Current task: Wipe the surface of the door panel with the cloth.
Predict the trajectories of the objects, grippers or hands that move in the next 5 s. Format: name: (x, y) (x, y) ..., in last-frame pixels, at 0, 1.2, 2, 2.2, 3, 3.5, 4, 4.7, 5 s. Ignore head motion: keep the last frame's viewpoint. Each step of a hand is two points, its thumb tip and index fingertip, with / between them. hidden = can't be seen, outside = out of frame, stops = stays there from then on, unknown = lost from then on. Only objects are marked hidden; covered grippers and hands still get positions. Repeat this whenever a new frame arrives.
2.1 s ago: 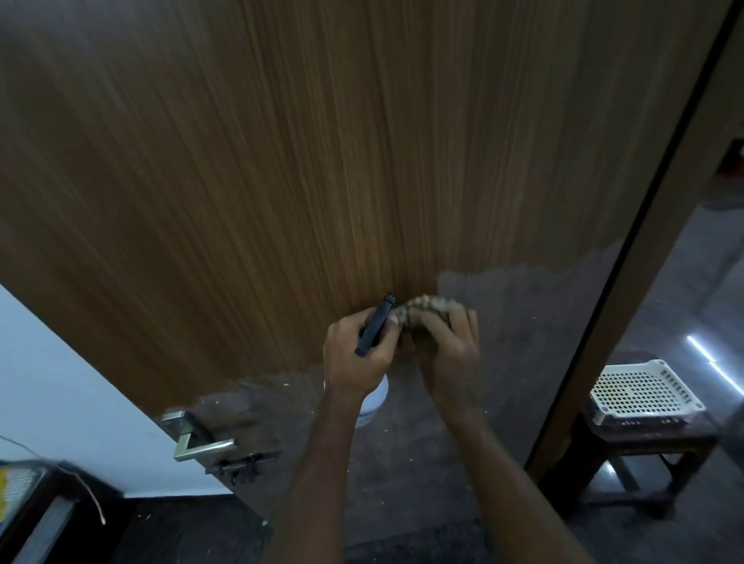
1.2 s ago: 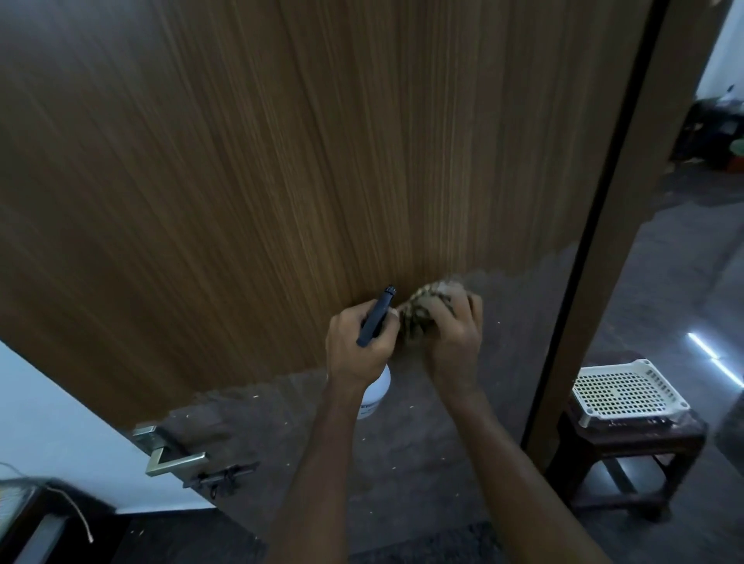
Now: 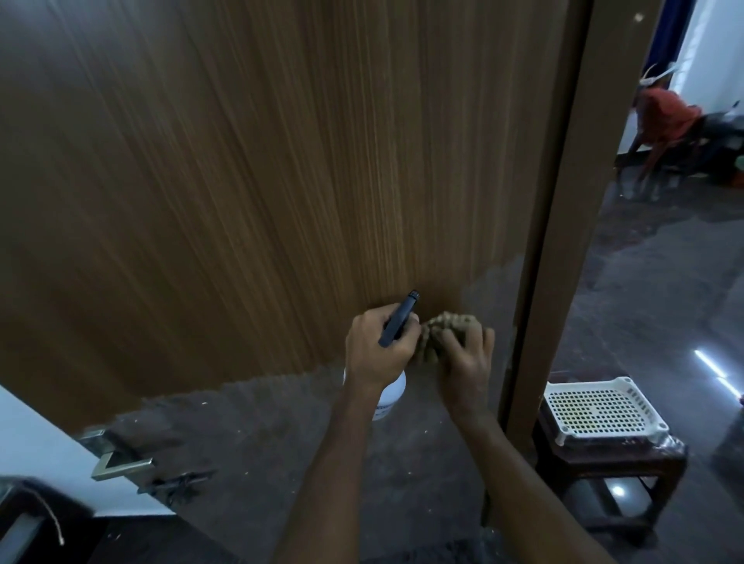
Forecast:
left hand: (409, 314)/(396, 340) (473, 300)/(457, 324) (458, 397)/(451, 411) (458, 390)/(447, 407) (447, 375)/(439, 396) (427, 380)/(422, 402) (416, 381)/(408, 406) (386, 384)/(382, 409) (367, 385)/(365, 411)
right hand: (445, 341)/(439, 332) (502, 315)/(500, 315) (503, 327)/(500, 302) (500, 350)/(487, 335) (506, 372)/(496, 357) (482, 365)/(469, 356) (462, 350)/(450, 344) (417, 385)/(408, 379) (401, 406)/(393, 400)

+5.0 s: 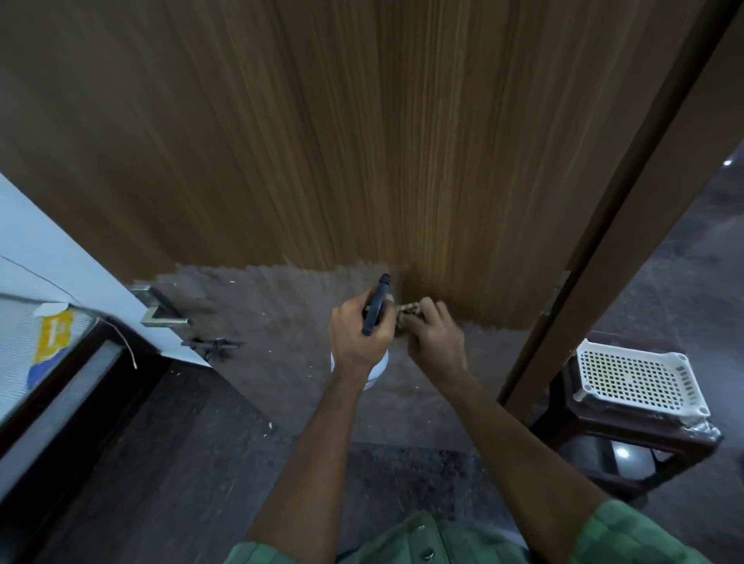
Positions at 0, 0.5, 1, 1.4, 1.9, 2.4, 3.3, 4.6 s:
left hand: (385, 297)/(378, 322) (350, 298)/(342, 327) (312, 301)/(302, 326) (295, 299)/(281, 324) (265, 308)/(250, 332) (246, 309)/(231, 333) (211, 317)/(197, 333) (167, 323)/(162, 335)
right hand: (419, 326)/(412, 319) (393, 327)/(384, 317) (361, 296)/(350, 290) (335, 304)/(326, 297) (304, 268)/(293, 261) (274, 263)/(263, 259) (261, 325)/(253, 320) (199, 274)/(190, 260)

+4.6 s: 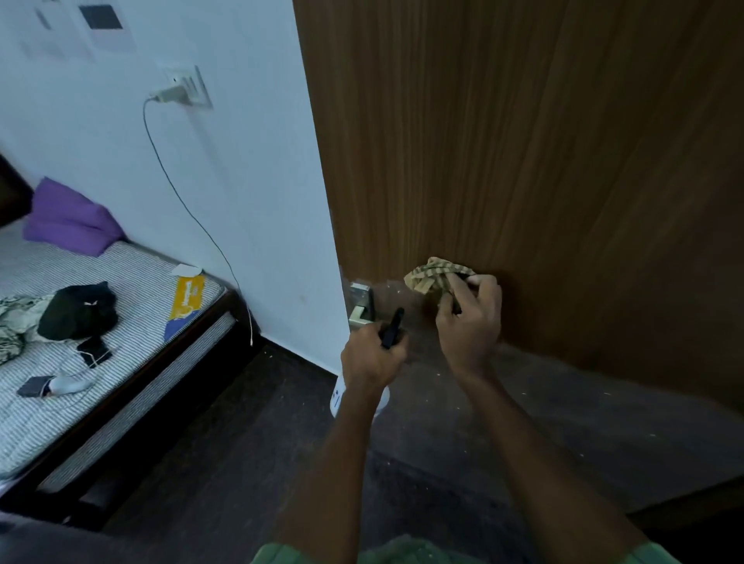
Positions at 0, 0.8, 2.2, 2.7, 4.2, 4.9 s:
left hand: (401, 333)/(394, 344) (368, 315)/(360, 327) (329, 323)/(314, 337) (323, 311)/(307, 324) (358, 358)/(352, 360) (337, 329)/(336, 336)
right hand: (457, 292)/(452, 276) (406, 312)/(399, 303) (365, 303)/(362, 282) (352, 304)/(345, 298) (413, 345)/(424, 333) (349, 330)/(351, 325)

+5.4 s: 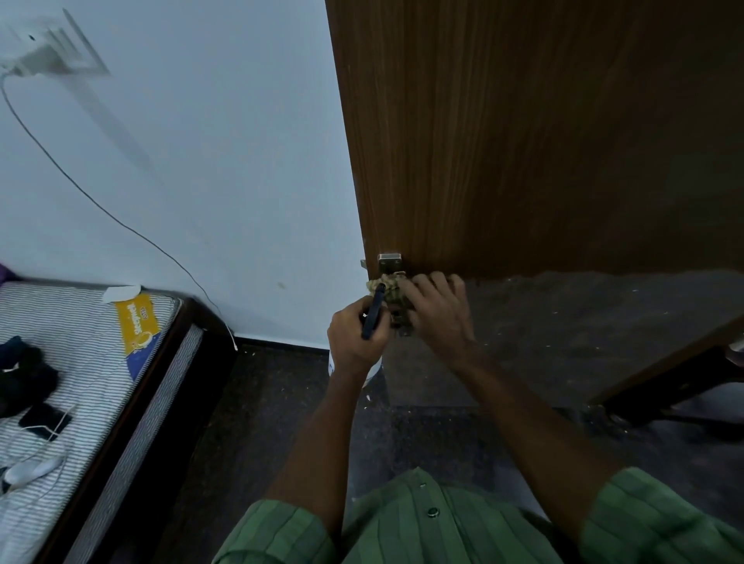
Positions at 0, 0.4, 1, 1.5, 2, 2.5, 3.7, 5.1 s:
left hand: (383, 307)/(381, 321) (386, 302)/(382, 316) (389, 288)/(388, 302) (389, 289)/(386, 308) (395, 286)/(392, 300) (397, 294)/(394, 307) (371, 314)/(369, 325) (371, 311)/(369, 321)
right hand: (412, 304)/(406, 280) (420, 301)/(412, 285) (423, 287)/(433, 276) (411, 300)/(404, 282) (409, 307)/(407, 293) (429, 300)/(431, 289) (401, 300)/(393, 288) (419, 311)/(408, 298)

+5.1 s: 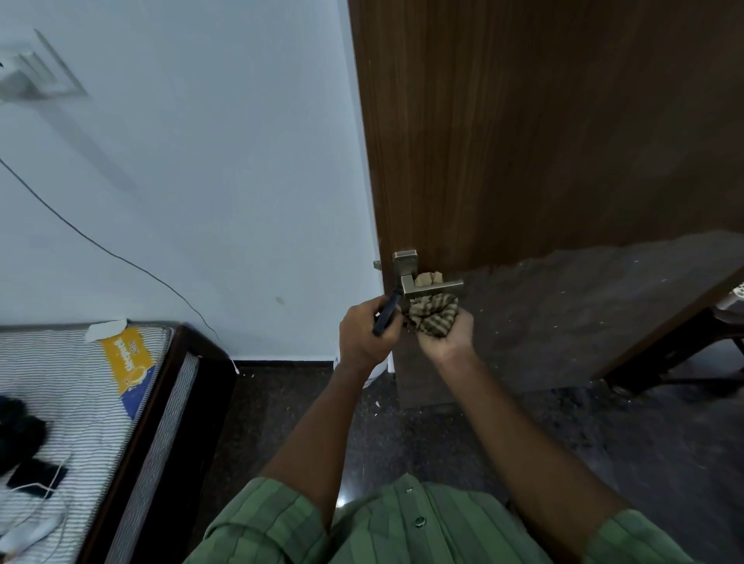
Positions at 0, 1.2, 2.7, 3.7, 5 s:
left hand: (395, 310)/(393, 321) (350, 295)/(349, 308) (395, 307)/(394, 315) (427, 318)/(426, 320) (418, 348)/(414, 371)
right hand: (439, 306)/(427, 294) (378, 289)/(372, 292) (421, 304)/(428, 290) (448, 298)/(448, 281) (440, 309)/(443, 305)

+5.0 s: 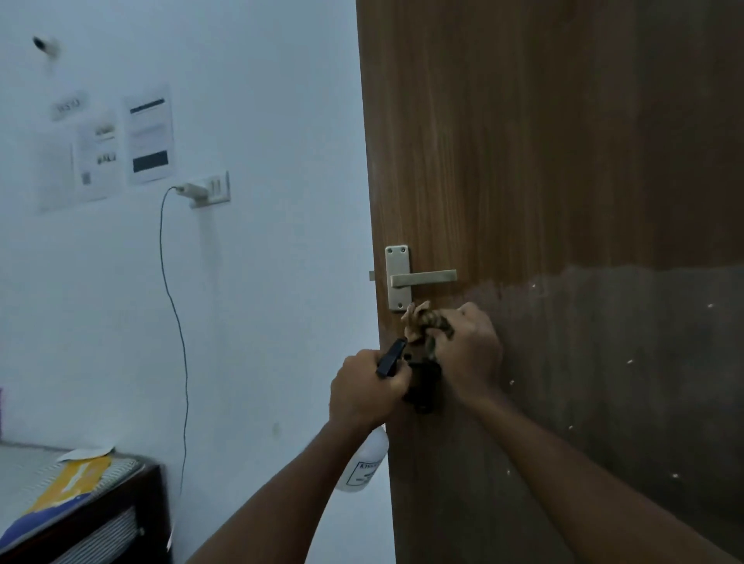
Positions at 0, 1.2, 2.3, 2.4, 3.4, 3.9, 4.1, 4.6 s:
left hand: (403, 359)/(391, 386) (401, 332)/(391, 355) (451, 368)/(444, 387) (463, 365)/(454, 382) (499, 321)/(502, 340) (537, 345)/(534, 367) (546, 352)/(545, 377) (578, 329)/(557, 350)
right hand: (439, 334)/(441, 322) (476, 298)/(468, 285) (492, 358)/(475, 347) (527, 331)/(507, 326) (525, 348)/(501, 343) (575, 317)/(553, 308) (573, 310)/(550, 306) (586, 337)/(564, 301)

